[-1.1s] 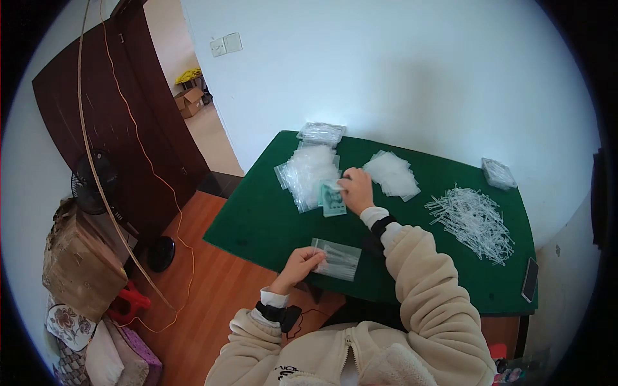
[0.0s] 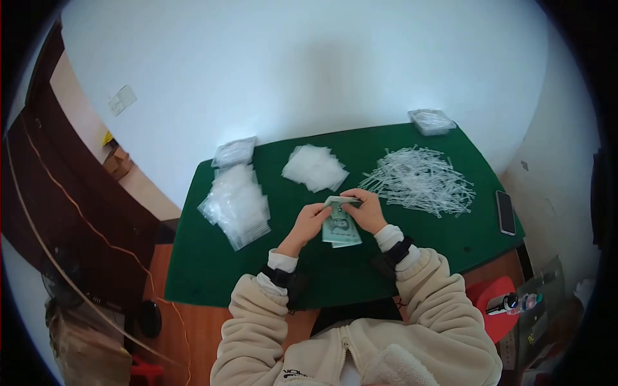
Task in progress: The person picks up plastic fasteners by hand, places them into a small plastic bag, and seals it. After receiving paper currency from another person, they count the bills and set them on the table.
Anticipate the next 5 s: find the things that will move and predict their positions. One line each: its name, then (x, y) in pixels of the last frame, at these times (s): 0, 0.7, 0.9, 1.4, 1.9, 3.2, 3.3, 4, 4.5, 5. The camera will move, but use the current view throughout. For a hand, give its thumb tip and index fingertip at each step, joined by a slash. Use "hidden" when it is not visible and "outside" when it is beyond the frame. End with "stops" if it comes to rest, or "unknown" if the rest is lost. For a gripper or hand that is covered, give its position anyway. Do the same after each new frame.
green banknotes: (341, 223) (328, 216) (331, 217) (340, 229) (340, 223) (317, 238) (319, 274) (276, 349) (254, 383) hidden
left hand: (334, 214)/(335, 212) (313, 204)/(309, 214) (318, 206)/(315, 213) (330, 216)/(331, 215) (325, 214)/(330, 209) (318, 238)/(329, 224) (314, 283)/(329, 273) (284, 371)/(293, 367) outside/(272, 385) unknown
right hand: (342, 206)/(344, 200) (342, 213)/(341, 212) (343, 214)/(342, 213) (338, 218)/(337, 211) (343, 204)/(341, 202) (341, 205)/(341, 204) (340, 206)/(340, 205) (339, 209)/(340, 210) (338, 213)/(339, 212) (338, 215)/(339, 215)

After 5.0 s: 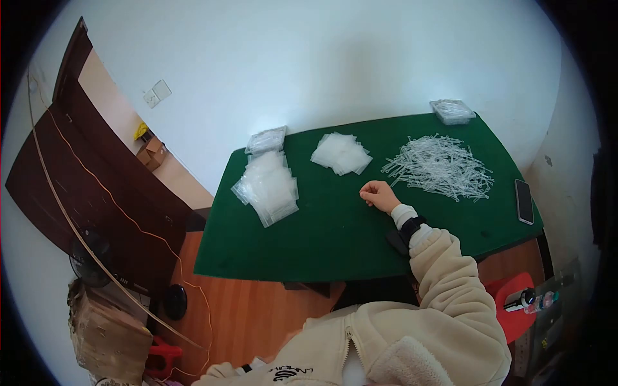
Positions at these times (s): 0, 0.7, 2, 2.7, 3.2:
right hand: (361, 195)/(362, 195) (360, 198)/(361, 198) (359, 200)/(359, 199) (359, 199)/(360, 198) (383, 176)/(383, 169)

